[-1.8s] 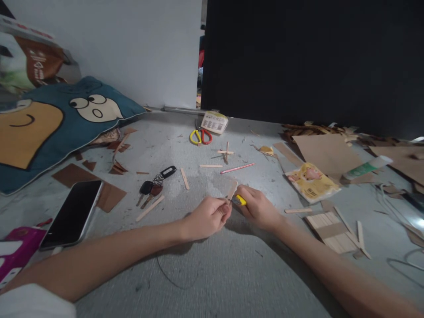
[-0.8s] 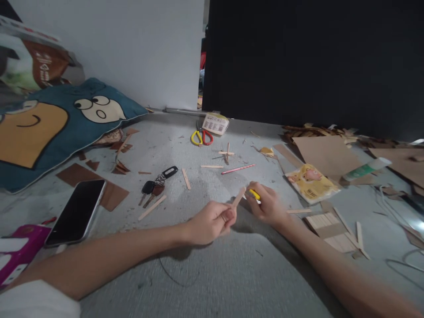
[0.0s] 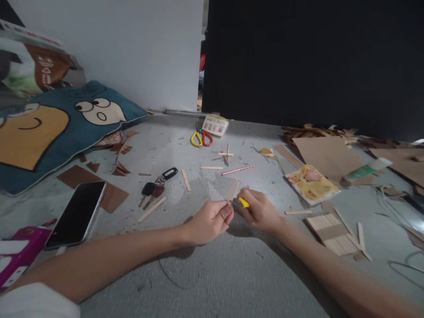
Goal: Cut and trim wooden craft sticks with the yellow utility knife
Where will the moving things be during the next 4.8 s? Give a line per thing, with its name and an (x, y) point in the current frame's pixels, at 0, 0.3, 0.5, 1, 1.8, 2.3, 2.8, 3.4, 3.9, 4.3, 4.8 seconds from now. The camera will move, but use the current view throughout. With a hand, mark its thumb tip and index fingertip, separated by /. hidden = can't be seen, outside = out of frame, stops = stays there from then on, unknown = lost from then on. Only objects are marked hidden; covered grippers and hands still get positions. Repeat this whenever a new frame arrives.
yellow and black utility knife: (244, 202) (244, 203) (245, 202) (244, 204) (247, 193) (247, 199) (252, 200) (252, 180) (250, 197) (273, 203) (260, 205)
wooden craft stick: (233, 192) (233, 192) (233, 192) (236, 196) (230, 187) (232, 190) (233, 189) (224, 183) (228, 184) (229, 189) (224, 202)
left hand: (238, 205)/(227, 223) (238, 206)/(226, 223) (238, 206)/(228, 224) (241, 210)/(231, 228) (236, 204)/(229, 226) (237, 202)/(230, 222) (235, 202)/(233, 221) (231, 194)/(230, 190) (230, 192)/(231, 195) (223, 193)/(218, 207) (219, 202)/(215, 207)
right hand: (239, 203)/(241, 208) (238, 202)/(241, 208) (238, 202)/(241, 207) (239, 204)/(237, 205) (241, 192)/(243, 197) (241, 199)/(242, 196) (243, 198)/(243, 198) (251, 193)/(245, 190) (243, 197)/(246, 190) (255, 191)/(251, 183) (237, 199)/(236, 197)

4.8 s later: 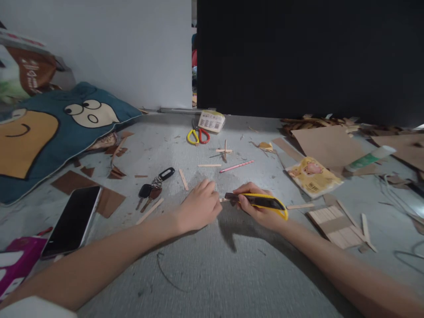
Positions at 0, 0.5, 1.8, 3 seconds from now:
yellow and black utility knife: (260, 201) (257, 206) (253, 210) (250, 207)
left hand: (218, 200)/(215, 206) (218, 200)/(214, 204) (221, 207)/(225, 197) (222, 204)/(226, 197)
right hand: (236, 196)/(235, 195) (234, 202)/(232, 199) (229, 205)/(221, 206) (225, 200)/(220, 211)

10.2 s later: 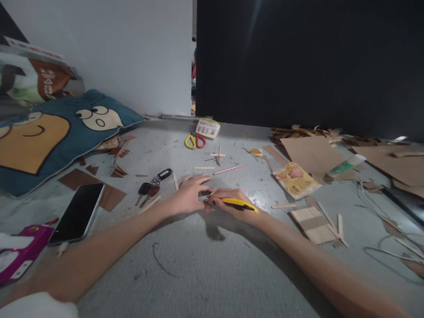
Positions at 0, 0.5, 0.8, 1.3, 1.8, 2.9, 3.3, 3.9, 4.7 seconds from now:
yellow and black utility knife: (237, 204) (246, 195) (244, 204) (242, 206) (233, 218) (243, 189) (241, 200) (241, 204) (238, 186)
left hand: (210, 208)/(214, 194) (216, 206)/(217, 190) (218, 208)/(214, 191) (217, 206)/(215, 193) (216, 206)/(216, 192) (219, 207)/(214, 194) stops
right hand: (215, 201)/(209, 211) (227, 187)/(219, 189) (226, 194)/(217, 196) (223, 197)/(215, 199) (218, 204)/(210, 205) (225, 184)/(221, 190) (222, 191)/(217, 199) (221, 194)/(217, 199) (223, 187)/(220, 193)

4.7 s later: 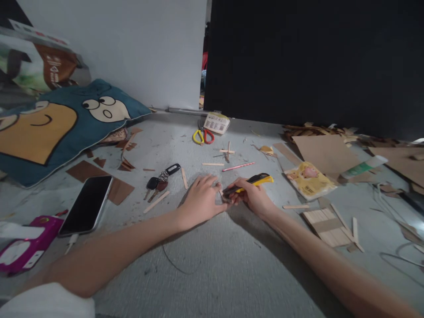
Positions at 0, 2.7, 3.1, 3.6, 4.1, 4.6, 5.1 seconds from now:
yellow and black utility knife: (249, 184) (292, 271) (251, 217) stops
wooden craft stick: (221, 193) (215, 167) (227, 180) (228, 181) (229, 182) (230, 183) (228, 186)
left hand: (228, 205)/(223, 190) (212, 171)/(211, 184) (222, 186)/(218, 198) (222, 189)/(216, 199) (223, 190)/(216, 200) (223, 190)/(217, 200) (221, 191)/(222, 201)
right hand: (233, 184)/(230, 190) (259, 260)/(237, 241) (237, 204)/(230, 197) stops

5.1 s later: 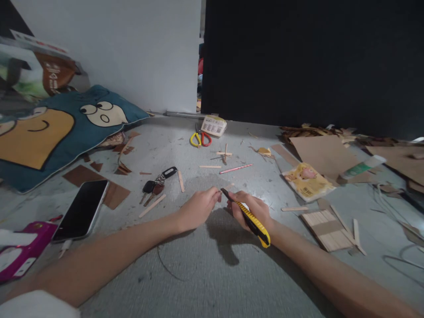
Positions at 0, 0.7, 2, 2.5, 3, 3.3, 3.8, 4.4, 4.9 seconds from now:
yellow and black utility knife: (250, 221) (248, 221) (244, 220) (244, 221) (242, 219) (241, 218) (246, 220) stops
wooden craft stick: (225, 188) (225, 186) (225, 188) (225, 188) (223, 186) (222, 187) (219, 180) (222, 183) (224, 182)
left hand: (218, 194)/(219, 204) (213, 196)/(218, 202) (214, 196)/(218, 202) (212, 197)/(217, 203) (211, 195)/(217, 201) (209, 198)/(215, 202) (211, 187)/(213, 198) (213, 191)/(217, 199) (211, 194)/(216, 199)
right hand: (234, 204)/(225, 197) (233, 203)/(224, 195) (231, 204)/(221, 197) (229, 205)/(219, 198) (228, 204)/(218, 197) (225, 206)/(217, 197) (230, 203)/(223, 194) stops

